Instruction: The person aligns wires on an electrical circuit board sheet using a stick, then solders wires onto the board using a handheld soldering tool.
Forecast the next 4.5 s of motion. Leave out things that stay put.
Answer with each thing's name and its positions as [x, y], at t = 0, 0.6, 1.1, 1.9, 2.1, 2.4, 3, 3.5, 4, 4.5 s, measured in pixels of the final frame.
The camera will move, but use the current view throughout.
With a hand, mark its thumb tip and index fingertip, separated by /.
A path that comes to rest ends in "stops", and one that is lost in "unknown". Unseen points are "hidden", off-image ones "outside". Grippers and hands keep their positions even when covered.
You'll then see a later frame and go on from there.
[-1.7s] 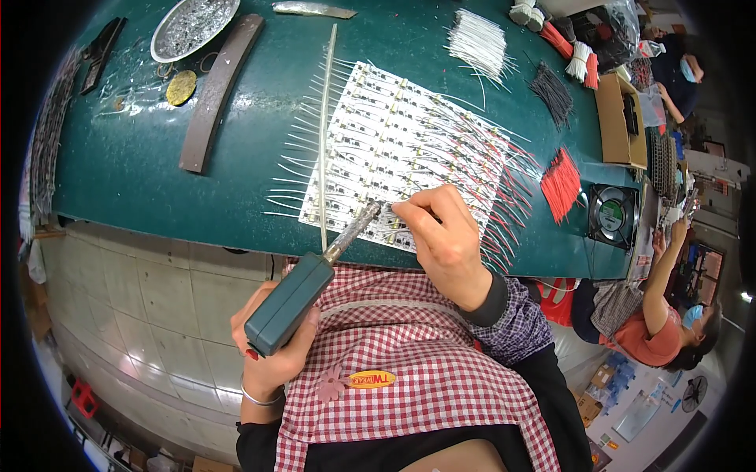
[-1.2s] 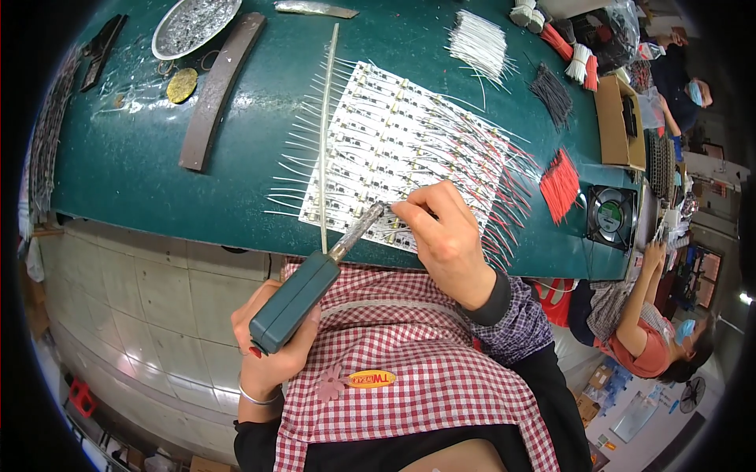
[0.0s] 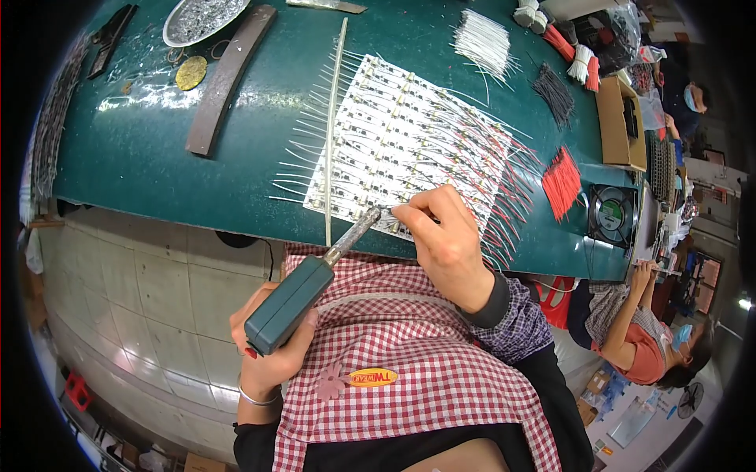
dark green soldering gun: [295, 300] [287, 302] [286, 309] [293, 307] [277, 308] [260, 295] [256, 254] [237, 223] [239, 223] [229, 224]
few black wires: [393, 210] [392, 208] [391, 219] [384, 222] [388, 218] [391, 220] [486, 77] [535, 92] hidden hidden
single white wire: [487, 87] [487, 87] [487, 87] [487, 87] [487, 87] [487, 87] [487, 87] [487, 87] [471, 67] hidden
left hand: [309, 316]/[301, 301] [308, 318]/[299, 303] [305, 324]/[295, 308] [307, 321]/[298, 311] [301, 323]/[290, 307] [293, 310]/[275, 283] [295, 273]/[273, 237] [279, 243]/[252, 212] [283, 246]/[249, 209] [277, 242]/[243, 207]
right hand: [413, 222]/[400, 210] [418, 225]/[401, 211] [410, 234]/[399, 221] [411, 233]/[394, 222] [413, 232]/[396, 221] [409, 228]/[399, 219] [495, 89]/[494, 84] [538, 96]/[539, 89] [461, 83]/[469, 81] [542, 100]/[548, 99]

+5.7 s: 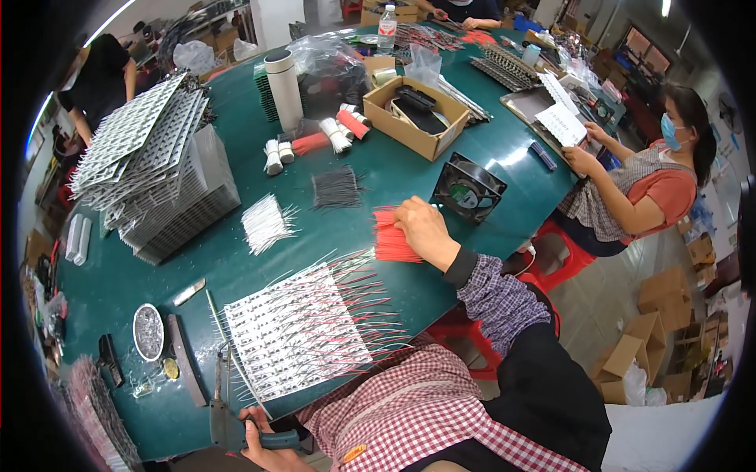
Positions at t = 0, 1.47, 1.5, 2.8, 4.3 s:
dark green soldering gun: [227, 427] [226, 410] [226, 410] [225, 411] [257, 380]
small bunch of red wires: [392, 221] [393, 228] [393, 227] hidden [273, 302]
left hand: [253, 421]/[249, 414] [250, 410]/[232, 399] [250, 410]/[232, 399] [248, 411]/[227, 398] [276, 386]/[261, 378]
right hand: [398, 223]/[399, 222] [402, 228]/[400, 225] [402, 228]/[400, 225] [351, 240]/[347, 237] [290, 302]/[274, 297]

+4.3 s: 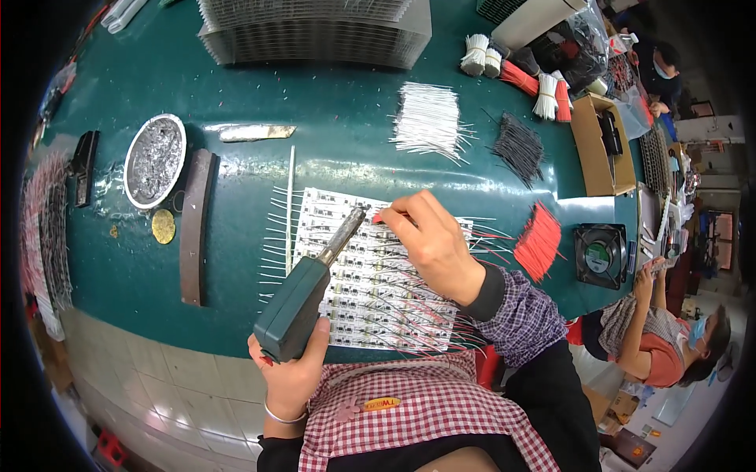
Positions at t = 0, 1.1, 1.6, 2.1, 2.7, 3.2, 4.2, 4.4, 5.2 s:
dark green soldering gun: [295, 303] [291, 313] [301, 317] [306, 318] [291, 328] [300, 329] [290, 332] [297, 327] [263, 322]
small bunch of red wires: [379, 218] [388, 222] [380, 232] [379, 230] [379, 247] stops
left hand: [319, 323]/[304, 305] [321, 329]/[305, 315] [324, 332]/[308, 319] [327, 333]/[315, 321] [317, 341]/[302, 325] [320, 343]/[309, 332] [316, 346]/[302, 333] [321, 341]/[307, 328] [306, 345]/[284, 314]
right hand: [401, 232]/[389, 215] [407, 237]/[398, 218] [402, 246]/[390, 226] [399, 245]/[389, 226] [400, 261]/[391, 242] [397, 260]/[388, 242] stops

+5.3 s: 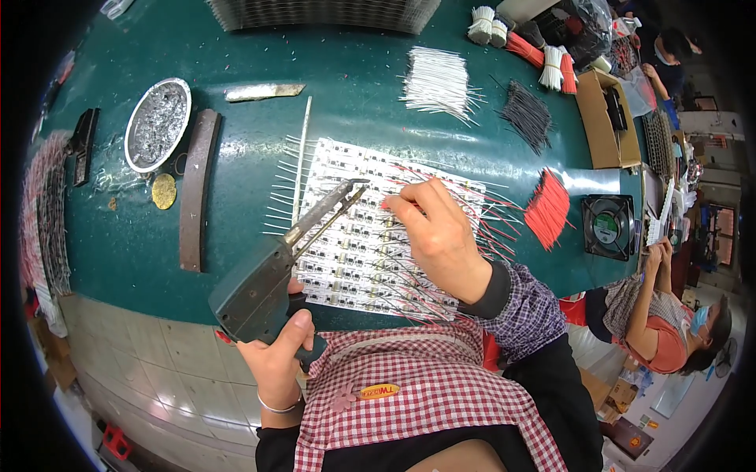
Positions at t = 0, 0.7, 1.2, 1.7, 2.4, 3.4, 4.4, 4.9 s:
dark green soldering gun: [257, 287] [280, 290] [278, 295] [299, 303] [292, 311] [297, 316] [285, 322] [295, 328]
small bunch of red wires: [385, 204] [381, 245] [383, 221] [379, 214] [377, 214] [377, 227] [378, 228] [377, 240]
left hand: [305, 312]/[279, 277] [323, 317]/[295, 276] [320, 319]/[299, 284] [325, 320]/[310, 306] [320, 323]/[306, 310] [322, 330]/[307, 316] [316, 334]/[300, 320] [318, 341]/[307, 329]
right hand: [409, 223]/[395, 202] [406, 253]/[390, 243] [411, 234]/[391, 219] [405, 229]/[387, 211] [400, 230]/[386, 210] [400, 245]/[386, 226] [401, 244]/[387, 227] [403, 256]/[385, 238]

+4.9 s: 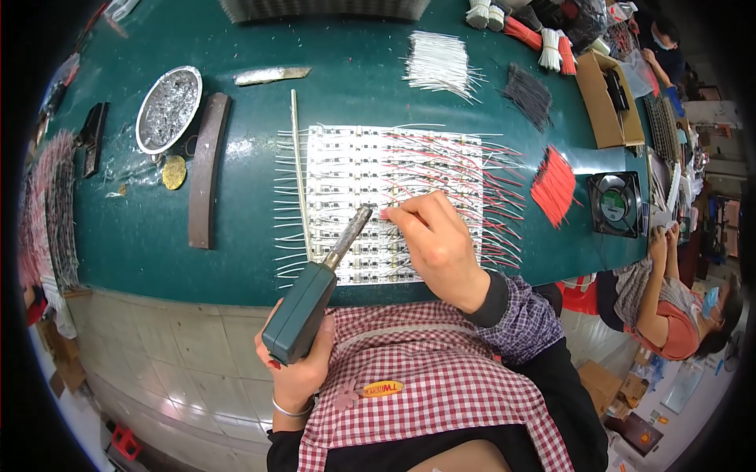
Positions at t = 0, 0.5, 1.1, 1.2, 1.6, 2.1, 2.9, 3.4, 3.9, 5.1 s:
dark green soldering gun: [302, 307] [306, 306] [305, 307] [298, 313] [291, 317] [307, 319] [304, 319] [311, 315] [303, 319] [294, 324]
small bunch of red wires: [385, 215] [383, 214] [383, 214] [383, 214] [385, 218] [384, 227] [386, 228] [387, 229] stops
left hand: [326, 320]/[314, 307] [329, 318]/[318, 306] [328, 319]/[316, 306] [325, 323]/[312, 308] [318, 327]/[304, 308] [330, 330]/[319, 318] [326, 332]/[316, 319] [332, 328]/[321, 316] [329, 331]/[319, 324] [322, 337]/[306, 315]
right hand: [411, 231]/[393, 212] [410, 229]/[392, 212] [407, 229]/[391, 211] [407, 230]/[392, 212] [411, 233]/[395, 214] [411, 237]/[390, 224] [411, 241]/[395, 225] [412, 238]/[394, 226] [413, 237]/[395, 225] [411, 246]/[396, 232]

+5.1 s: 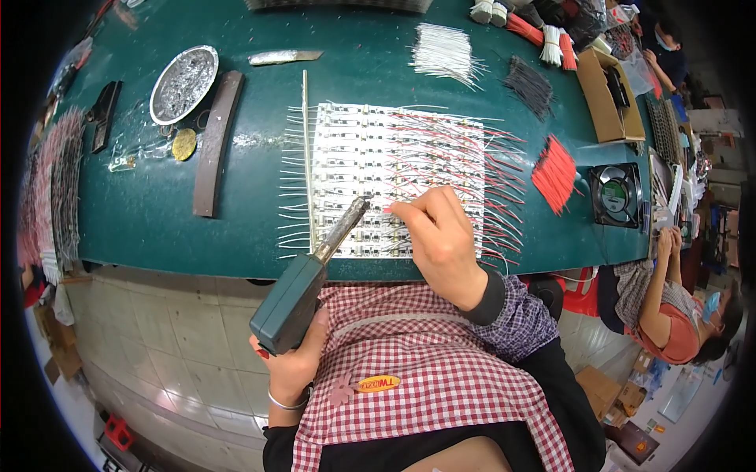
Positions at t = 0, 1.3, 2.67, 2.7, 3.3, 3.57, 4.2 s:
dark green soldering gun: [292, 300] [295, 306] [298, 319] [298, 319] [303, 328] [308, 326] [294, 330]
small bunch of red wires: [387, 210] [387, 219] [387, 230] [387, 230] [388, 243] stops
left hand: [319, 314]/[304, 291] [323, 319]/[313, 310] [323, 331]/[309, 316] [323, 331]/[309, 316] [324, 339]/[311, 324] [326, 338]/[317, 326] [320, 345]/[302, 323]
right hand: [413, 224]/[398, 208] [413, 230]/[397, 217] [406, 238]/[393, 229] [406, 238]/[393, 229] [403, 249]/[392, 242] stops

